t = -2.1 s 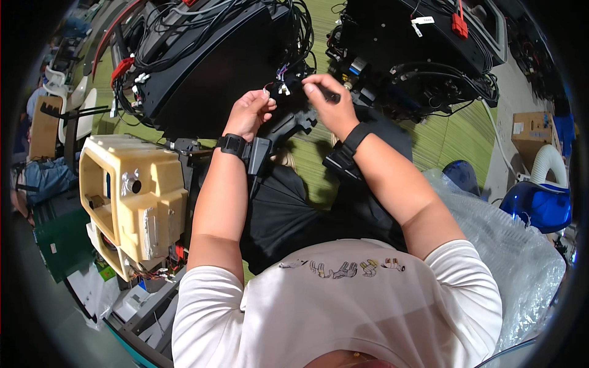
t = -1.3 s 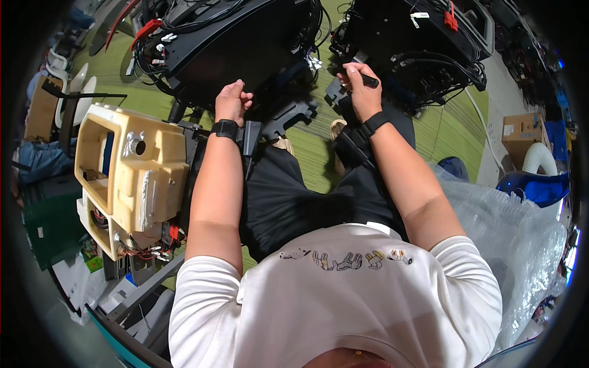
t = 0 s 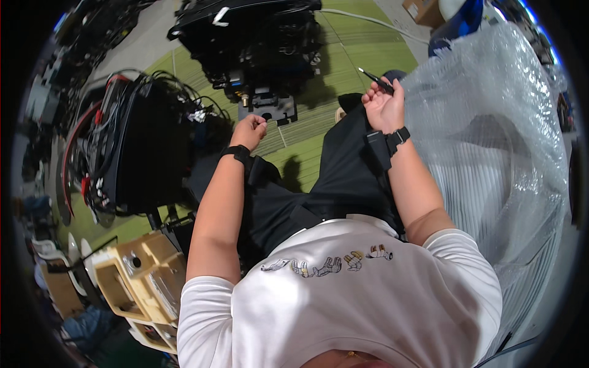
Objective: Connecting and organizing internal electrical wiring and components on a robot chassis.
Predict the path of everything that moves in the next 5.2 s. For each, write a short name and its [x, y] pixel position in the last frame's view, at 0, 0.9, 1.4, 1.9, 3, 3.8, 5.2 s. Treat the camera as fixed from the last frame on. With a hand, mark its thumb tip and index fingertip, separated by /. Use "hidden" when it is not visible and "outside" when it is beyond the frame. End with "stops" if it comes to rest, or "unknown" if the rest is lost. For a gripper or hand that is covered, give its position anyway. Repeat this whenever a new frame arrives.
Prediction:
black marker pen: [377, 81] [378, 54] [374, 48] [356, 57] [348, 56] stops
white cable with labeled connector: hidden [312, 70] [312, 70] [326, 65] [332, 57] stops
left hand: [264, 124]/[262, 123] [326, 75]/[323, 75] [323, 81]/[317, 76] [324, 65]/[325, 64] [330, 61]/[329, 56] stops
right hand: [396, 81]/[382, 80] [390, 58]/[380, 52] [387, 50]/[375, 46] [361, 53]/[355, 56] [346, 52]/[343, 54] stops

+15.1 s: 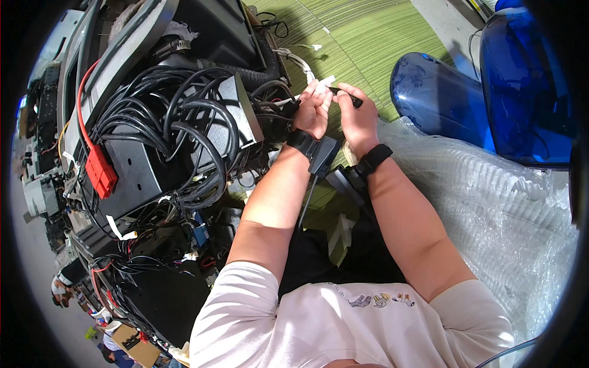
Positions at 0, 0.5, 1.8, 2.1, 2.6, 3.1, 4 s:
black marker pen: [346, 96] [345, 97] [333, 76] [321, 61] [316, 75] [311, 77] [312, 77]
white cable with labeled connector: [322, 85] [324, 84] [313, 103] stops
left hand: [322, 99]/[316, 81] [323, 99]/[318, 80] [317, 146]/[317, 129] [276, 221]/[274, 200] [273, 208]/[275, 198] [276, 214]/[279, 205] unknown
right hand: [343, 96]/[342, 90] [341, 97]/[342, 91] [322, 72]/[319, 73] [314, 60]/[312, 62] [314, 70]/[309, 72] [309, 72]/[307, 77] [310, 72]/[309, 77]

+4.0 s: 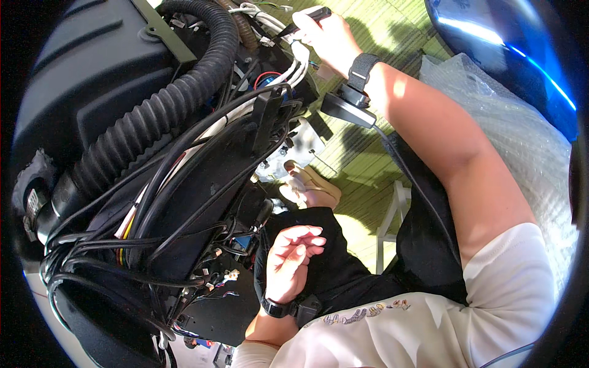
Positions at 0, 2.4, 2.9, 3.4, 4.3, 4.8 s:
black marker pen: [303, 23] [303, 24] [302, 26] [317, 14] [300, 5] outside
thin wire with small white connector: [285, 8] [285, 8] [285, 8] [285, 8] [280, 7] outside
right hand: [295, 18]/[299, 24] [298, 19]/[297, 25] [292, 23]/[296, 30] [311, 7]/[312, 17] outside/[280, 0] outside

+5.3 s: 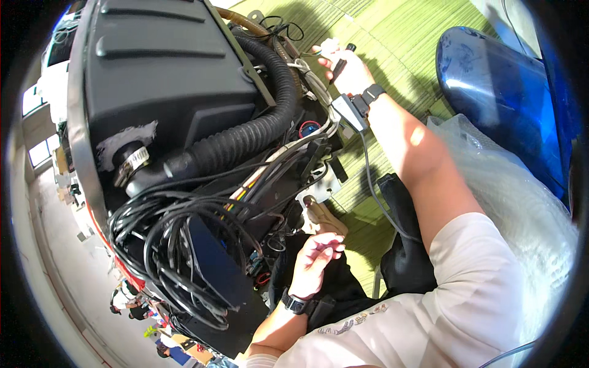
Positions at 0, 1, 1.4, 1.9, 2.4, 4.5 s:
black marker pen: [342, 63] [341, 62] [335, 61] [344, 57] [351, 47] [345, 52]
thin wire with small white connector: [324, 50] [323, 69] [319, 70] [325, 68] [320, 65] [319, 64]
left hand: [330, 250]/[333, 236] [349, 139]/[336, 117] [314, 86]/[310, 78] [296, 84]/[317, 67] stops
right hand: [334, 52]/[328, 46] [326, 70]/[321, 64] [330, 77]/[321, 70] [341, 68]/[331, 58] [340, 48]/[341, 48] [331, 53]/[334, 53]

